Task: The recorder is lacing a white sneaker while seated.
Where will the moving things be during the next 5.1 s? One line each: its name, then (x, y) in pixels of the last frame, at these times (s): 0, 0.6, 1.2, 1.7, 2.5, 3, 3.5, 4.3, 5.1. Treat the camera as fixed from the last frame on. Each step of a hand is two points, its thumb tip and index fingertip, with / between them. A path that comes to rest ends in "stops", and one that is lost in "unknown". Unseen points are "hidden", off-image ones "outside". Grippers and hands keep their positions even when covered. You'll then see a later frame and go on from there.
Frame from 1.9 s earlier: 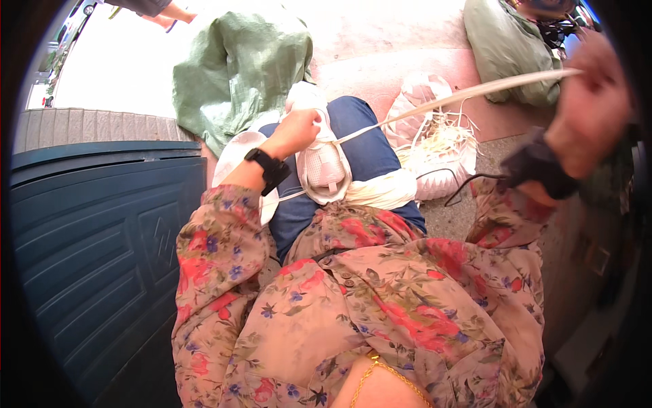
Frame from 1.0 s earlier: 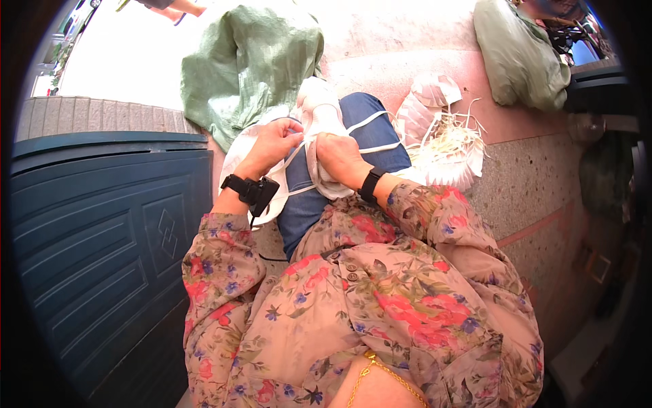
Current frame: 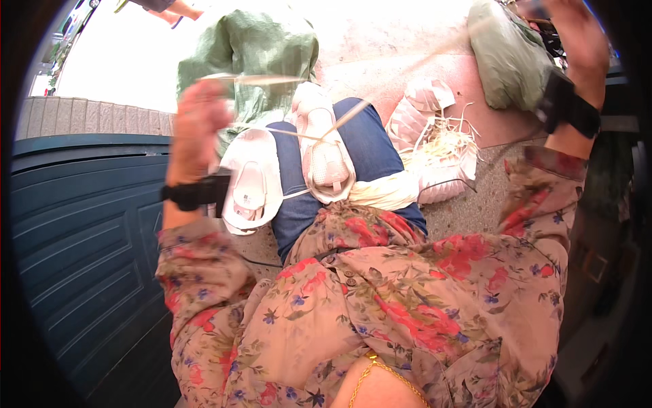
white shoelace: (334, 129) (328, 145) (322, 145) (323, 146) (323, 147) (320, 147) (328, 145) (326, 146) (405, 118)
left hand: (214, 93)/(215, 108) (281, 148)/(285, 152) (299, 155)/(297, 157) (306, 151)/(299, 156) (301, 144)/(300, 139) (297, 154)/(306, 144) (298, 154)/(298, 148) (302, 151)/(301, 153) (332, 141)/(321, 138)

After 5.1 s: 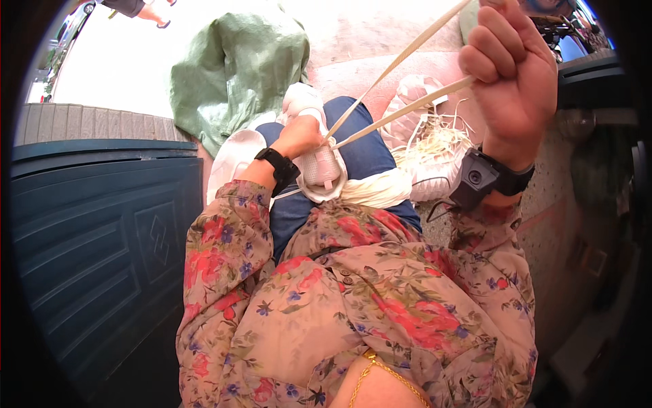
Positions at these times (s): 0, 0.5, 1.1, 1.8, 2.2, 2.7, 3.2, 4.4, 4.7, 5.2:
white shoelace: (392, 114) (359, 108) (407, 106) (312, 146) (318, 145) (319, 145) (311, 148) (303, 127) (305, 135) (316, 152)
left hand: (324, 140)/(314, 138) (331, 138)/(328, 137) (311, 150)/(313, 152) (226, 115)/(232, 114) (308, 161)/(304, 160) (312, 157)/(312, 160) (322, 160)/(319, 165) (197, 28)/(203, 26) (192, 25)/(199, 23) (305, 160)/(304, 139)
right hand: (508, 1)/(515, 15) outside (535, 8)/(550, 34) (349, 139)/(347, 141) (345, 161)/(349, 161) (340, 140)/(342, 142) (330, 154)/(328, 145) (335, 150)/(336, 150) (333, 152)/(335, 153) (328, 157)/(332, 158)

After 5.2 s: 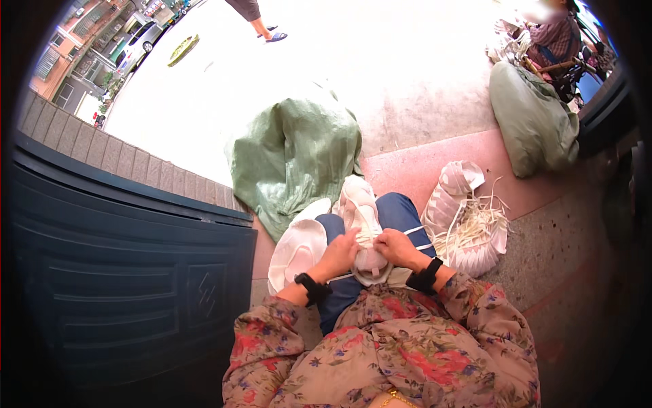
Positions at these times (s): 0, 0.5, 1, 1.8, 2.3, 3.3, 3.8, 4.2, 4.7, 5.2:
left hand: (356, 245)/(357, 227) (359, 246)/(362, 226) (359, 245)/(357, 224) (281, 235)/(284, 231) (364, 243)/(374, 233) (351, 253)/(344, 256) (330, 223)/(331, 234) (310, 233)/(310, 233) (340, 243)/(341, 242) (219, 170)/(221, 165)
right hand: (376, 243)/(379, 245) (374, 245)/(375, 241) (373, 243)/(369, 232) (524, 185)/(526, 184) (387, 245)/(385, 239) (393, 243)/(386, 238) (409, 204)/(403, 194) (417, 205)/(414, 206) (409, 237)/(403, 232) (393, 244)/(390, 243)

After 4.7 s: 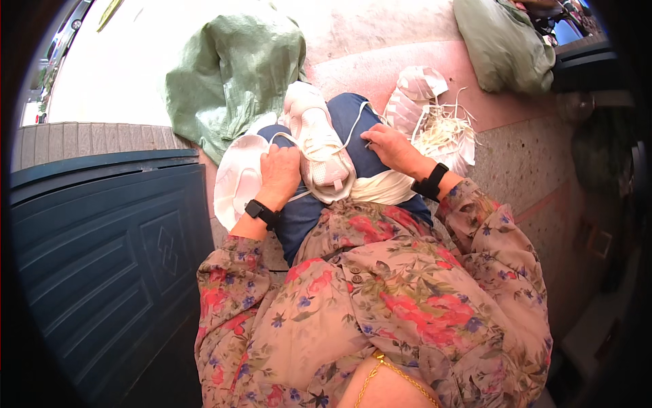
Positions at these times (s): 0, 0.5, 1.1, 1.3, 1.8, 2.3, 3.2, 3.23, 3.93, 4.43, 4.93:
white sneaker upper: (324, 156) (322, 158) (323, 156) (322, 156) (321, 151) (322, 148) (319, 147) (319, 148) (317, 143) (322, 146) (321, 155)
left hand: (292, 161)/(293, 159) (138, 108)/(140, 102) (304, 173)/(304, 170) (302, 164)/(301, 162) (294, 171)/(295, 169) (310, 166)/(308, 164) (310, 171)/(309, 168) (310, 171)/(310, 168) (310, 169)/(310, 168) (303, 162)/(305, 150) (281, 146)/(284, 145)
right hand: (373, 146)/(364, 140) (354, 155)/(351, 154) (351, 156)/(350, 155) (354, 155)/(351, 154) (350, 152)/(347, 150) (350, 157)/(348, 155) (348, 161)/(347, 158) (347, 160)/(346, 157) (321, 172)/(326, 168) (328, 180)/(335, 178) (369, 194)/(375, 204)

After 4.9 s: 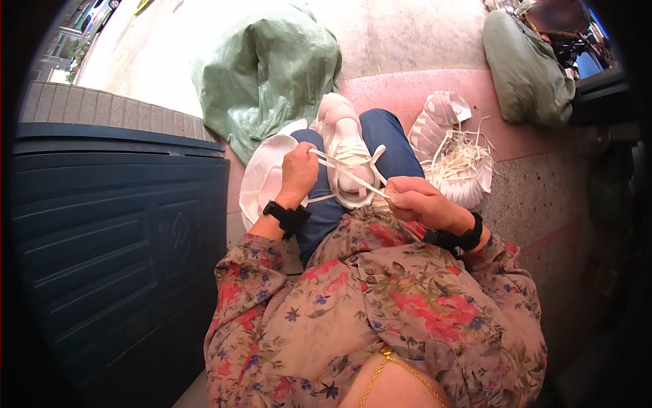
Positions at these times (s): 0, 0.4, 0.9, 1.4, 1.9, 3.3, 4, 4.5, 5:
white sneaker upper: (349, 161) (349, 161) (349, 161) (349, 161) (349, 161) (350, 159) (349, 154) (349, 152) (351, 141)
white shoelace: (348, 166) (357, 177) (386, 183) (376, 131) (352, 167) (352, 166) (351, 162) (350, 161) (349, 154)
left hand: (312, 151)/(315, 151) (321, 164)/(324, 166) (328, 175)/(326, 175) (353, 173)/(360, 176) (297, 154)/(304, 157) (334, 183)/(334, 184) (342, 189)/(341, 184) (342, 190)/(343, 185) (352, 165)/(352, 161)
right hand: (394, 201)/(398, 211) (435, 232)/(437, 238) (509, 221)/(496, 228) (455, 88)/(435, 93) (389, 173)/(388, 172) (377, 178)/(386, 178) (373, 182)/(376, 177) (374, 184)/(374, 182) (359, 161)/(358, 158)

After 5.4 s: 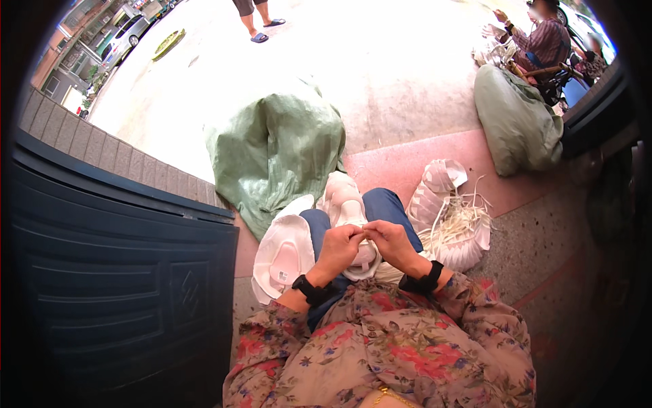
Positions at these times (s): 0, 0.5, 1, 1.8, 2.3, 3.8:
white sneaker upper: (350, 222) (340, 239) (322, 234) (322, 234) (322, 234) hidden
white sneaker upper: (283, 259) (283, 259) (298, 271) (308, 270) (361, 227) (347, 236)
left hand: (364, 232)/(363, 230) (267, 244)/(253, 234) (286, 300)/(279, 287) (277, 259)/(272, 251) (337, 273)/(328, 251) (331, 285)/(333, 275)
right hand: (368, 233)/(366, 229) (371, 241)/(378, 246) (286, 262)/(302, 273) (322, 261)/(337, 263) (387, 201)/(370, 201) (376, 239)/(366, 247)

